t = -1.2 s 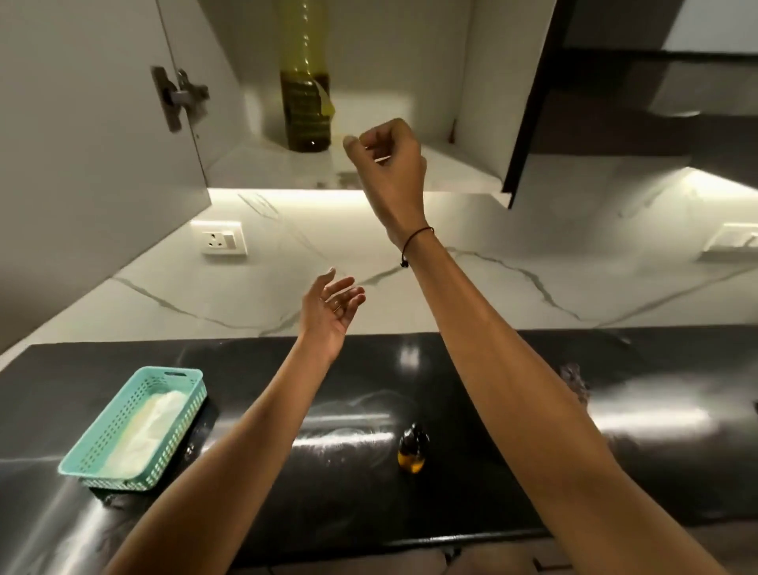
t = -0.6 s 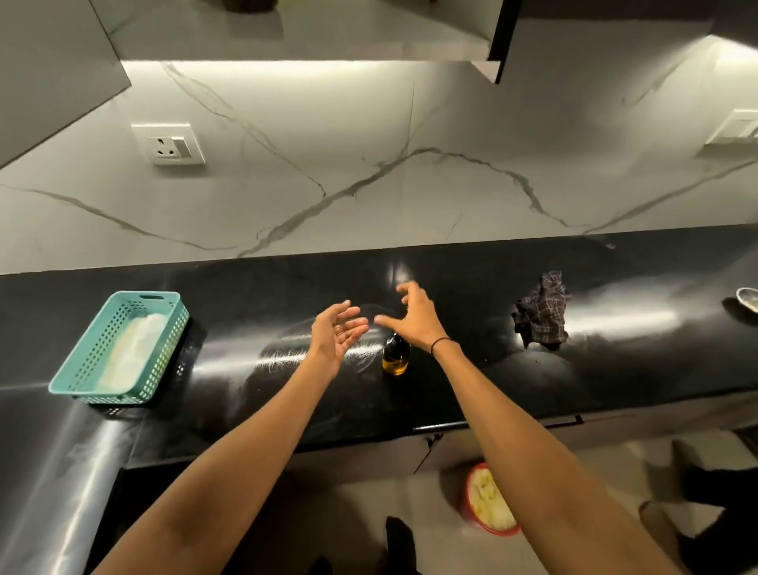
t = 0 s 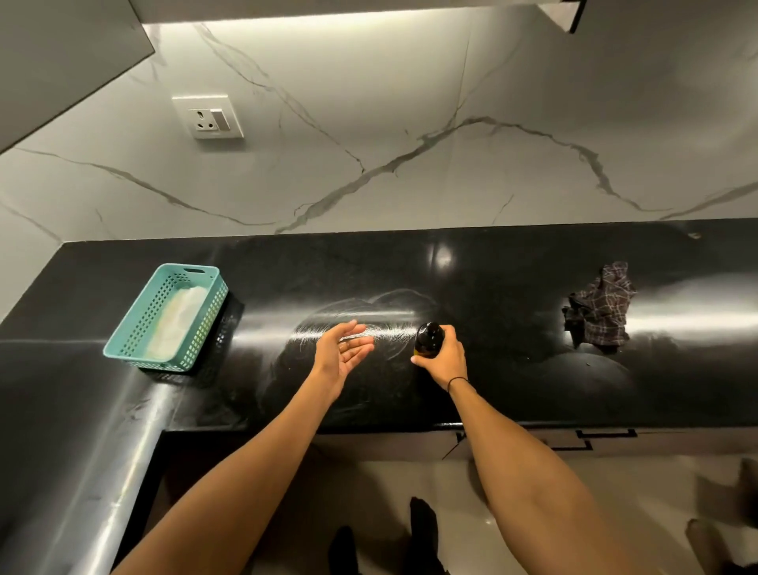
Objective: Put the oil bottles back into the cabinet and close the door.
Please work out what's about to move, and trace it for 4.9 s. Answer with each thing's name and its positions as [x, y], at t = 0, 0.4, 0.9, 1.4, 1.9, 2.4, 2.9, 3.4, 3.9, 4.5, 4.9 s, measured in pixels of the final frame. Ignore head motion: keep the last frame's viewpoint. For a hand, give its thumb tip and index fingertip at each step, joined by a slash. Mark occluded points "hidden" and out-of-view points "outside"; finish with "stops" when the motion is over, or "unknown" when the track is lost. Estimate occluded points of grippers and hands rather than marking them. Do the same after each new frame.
small dark oil bottle with black cap: [428, 341] [428, 340] [427, 236] outside outside outside outside outside outside hidden hidden
left hand: [355, 326]/[366, 331] [365, 323]/[375, 331] [391, 261]/[401, 271] [353, 48]/[378, 60] [339, 44]/[356, 51] [302, 63]/[323, 66] [120, 82]/[223, 75] outside/[102, 103] outside [398, 259]/[407, 258] [548, 129]/[532, 148]
right hand: [412, 364]/[434, 337] [410, 357]/[429, 340] [397, 258]/[427, 232] outside outside outside outside outside outside unknown

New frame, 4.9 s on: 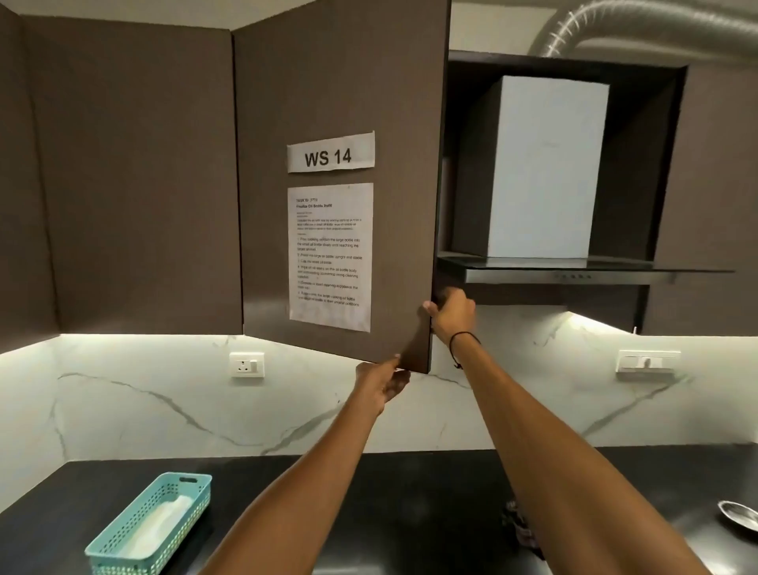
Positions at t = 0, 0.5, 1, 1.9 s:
brown cabinet door with WS 14 label: [338, 190] [339, 195] [336, 207] [335, 221]
left hand: [401, 359]/[399, 366] [354, 333]/[358, 346] [348, 330]/[351, 344] [341, 317]/[334, 319]
right hand: [427, 302]/[437, 300] [434, 295]/[445, 297] [427, 294]/[441, 300] [423, 305]/[434, 322]

